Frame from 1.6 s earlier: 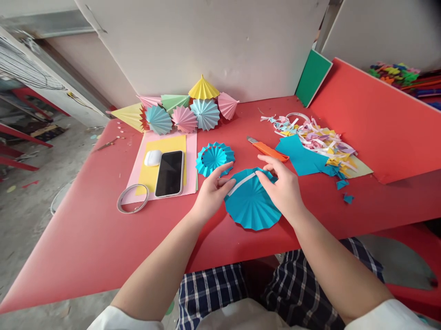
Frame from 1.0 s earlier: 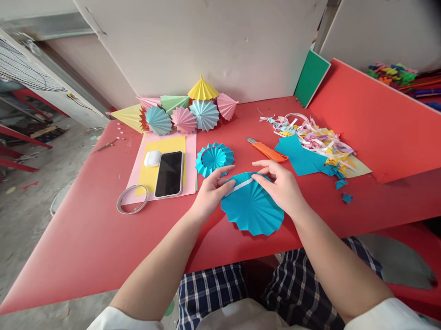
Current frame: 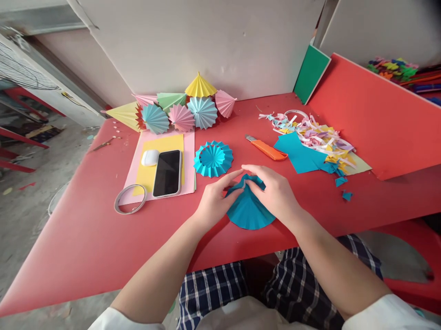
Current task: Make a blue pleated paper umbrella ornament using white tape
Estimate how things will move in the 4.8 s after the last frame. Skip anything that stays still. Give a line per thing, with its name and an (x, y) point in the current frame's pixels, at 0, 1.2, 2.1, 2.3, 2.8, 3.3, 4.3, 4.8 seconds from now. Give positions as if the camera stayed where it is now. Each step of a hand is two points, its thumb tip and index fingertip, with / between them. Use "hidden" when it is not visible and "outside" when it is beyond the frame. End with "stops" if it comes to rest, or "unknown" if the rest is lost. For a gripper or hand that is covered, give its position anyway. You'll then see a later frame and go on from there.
large blue pleated paper circle: (249, 203) (243, 201) (246, 200) (245, 199) (255, 202) (257, 186) (260, 181) (260, 182)
white tape strip: (244, 184) (238, 183) (241, 184) (240, 184) (234, 198) (238, 195) (241, 188) (239, 188)
left hand: (242, 190)/(243, 171) (236, 184)/(237, 183) (240, 186)/(240, 185) (239, 186)/(241, 185) (240, 187)/(241, 179) (235, 181)/(234, 176) (235, 184)/(233, 171) (238, 187)/(241, 178)
right hand: (249, 180)/(241, 167) (247, 186)/(236, 174) (249, 180)/(241, 167) (249, 181)/(240, 169) (254, 178)/(250, 162) (265, 176)/(262, 152) (272, 167)/(270, 146) (269, 168)/(267, 148)

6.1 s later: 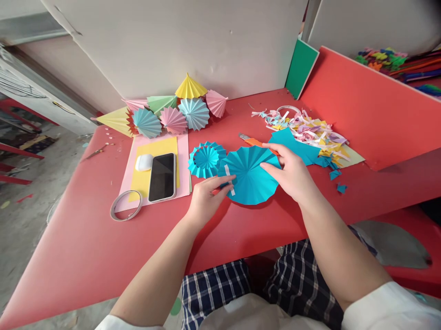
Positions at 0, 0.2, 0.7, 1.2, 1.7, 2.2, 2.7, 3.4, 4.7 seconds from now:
large blue pleated paper circle: (249, 175) (247, 173) (244, 173) (248, 168) (249, 167) (245, 166) (248, 178) (254, 208) (249, 204)
white tape strip: (229, 180) (226, 176) (220, 169) (227, 166) (230, 166) (223, 161) (232, 166) (242, 189) (240, 186)
left hand: (232, 186)/(235, 177) (228, 182)/(231, 174) (223, 181)/(225, 175) (228, 183)/(221, 168) (229, 184)/(232, 176) (223, 179)/(223, 173) (226, 184)/(231, 181) (237, 193)/(234, 178) (238, 189)/(239, 181)
right hand: (264, 164)/(262, 145) (263, 164)/(262, 145) (259, 167)/(257, 146) (264, 161)/(263, 145) (266, 160)/(267, 140) (264, 162)/(266, 140) (264, 165)/(264, 139) (252, 185)/(242, 172) (250, 182)/(250, 184)

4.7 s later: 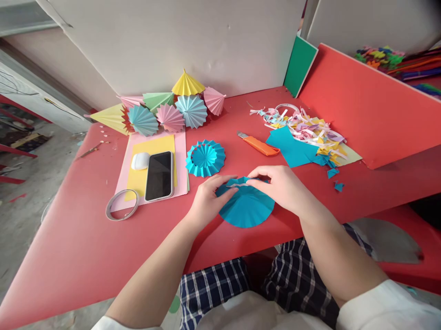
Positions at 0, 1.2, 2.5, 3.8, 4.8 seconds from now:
large blue pleated paper circle: (247, 203) (241, 195) (240, 195) (258, 173) (259, 167)
white tape roll: (122, 204) (122, 204) (122, 204) (122, 204) (205, 173)
white tape strip: (238, 184) (241, 179) (240, 178) (244, 163) (246, 161)
left hand: (236, 187)/(237, 180) (231, 181)/(230, 181) (231, 181)/(229, 185) (199, 167)/(202, 162) (194, 198)/(199, 198)
right hand: (248, 181)/(248, 183) (250, 181)/(248, 177) (245, 184)/(240, 173) (268, 153)/(267, 149) (246, 188)/(240, 175)

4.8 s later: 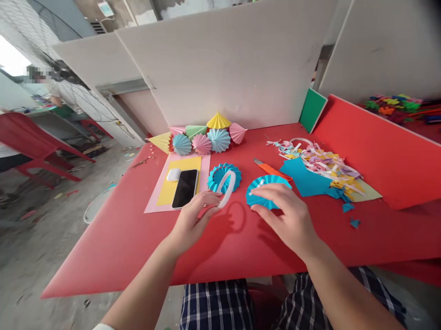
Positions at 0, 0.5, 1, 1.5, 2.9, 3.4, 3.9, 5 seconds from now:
white tape roll: (225, 189) (243, 187) (244, 195) (237, 191) (238, 194) (227, 198) (225, 200) (243, 210)
white tape strip: hidden hidden hidden (246, 194) (242, 198) (241, 196) (241, 195) (298, 181)
left hand: (214, 207)/(218, 208) (236, 205)/(242, 205) (237, 209)/(238, 200) (235, 200)/(237, 198) (236, 205)/(237, 194) (236, 202)/(233, 194) (235, 200)/(229, 188) (242, 215)/(244, 217)
right hand: (257, 204)/(253, 193) (255, 196)/(249, 184) (260, 192)/(262, 193) (262, 192)/(262, 191) (246, 201)/(241, 198) (245, 202)/(240, 202) (249, 199)/(244, 201) (291, 179)/(306, 152)

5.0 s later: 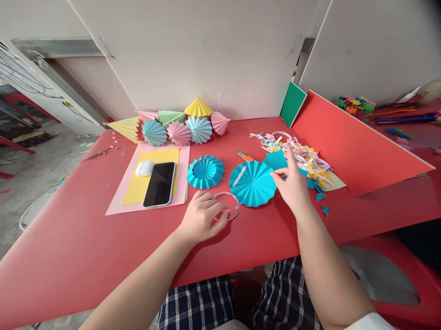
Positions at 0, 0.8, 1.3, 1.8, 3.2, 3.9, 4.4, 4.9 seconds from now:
large blue pleated paper circle: (253, 183) (240, 198) (238, 202) (241, 205) (243, 204) (244, 200) stops
white tape roll: (225, 206) hidden hidden hidden hidden hidden hidden (226, 219)
white tape strip: (239, 176) (222, 184) (225, 187) (230, 191) hidden (229, 213) (230, 214) (228, 209)
white tape strip: (279, 174) (253, 184) (233, 191) (236, 187) (236, 192) (236, 190) (236, 189) (239, 187)
left hand: (224, 211)/(226, 213) (230, 185)/(227, 186) (231, 189)/(229, 193) (236, 192)/(235, 192) (234, 194)/(232, 201) (234, 193)/(232, 198) stops
right hand: (273, 172)/(287, 145) (274, 172)/(276, 155) (239, 192)/(238, 195) (243, 188)/(242, 190) (242, 191)/(243, 193) (241, 189)/(240, 185) (243, 189)/(240, 184) (248, 189)/(244, 182)

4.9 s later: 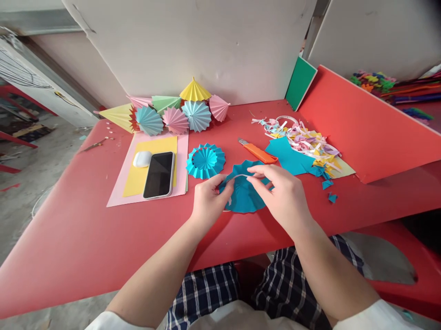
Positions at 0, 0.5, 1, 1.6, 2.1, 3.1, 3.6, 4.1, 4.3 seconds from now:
white tape strip: (229, 199) (230, 201) (235, 206) (230, 205) (227, 201) (232, 201) (241, 202) (236, 195) (229, 198)
white tape strip: (240, 176) (239, 180) (240, 180) (241, 177) (228, 186) (233, 180) (236, 179) (237, 176) (236, 173)
left hand: (233, 181)/(232, 187) (238, 183)/(240, 181) (238, 184)/(239, 185) (237, 181)/(239, 184) (225, 169)/(223, 184) (226, 170)/(230, 182) (239, 184)/(241, 177) (237, 183)/(234, 163) (232, 175)/(228, 163)
right hand: (251, 178)/(246, 170) (245, 180)/(241, 179) (245, 178)/(243, 172) (247, 176)/(246, 176) (242, 191)/(239, 196) (243, 181)/(244, 184) (244, 180)/(245, 180) (247, 176)/(248, 175) (246, 176)/(248, 176)

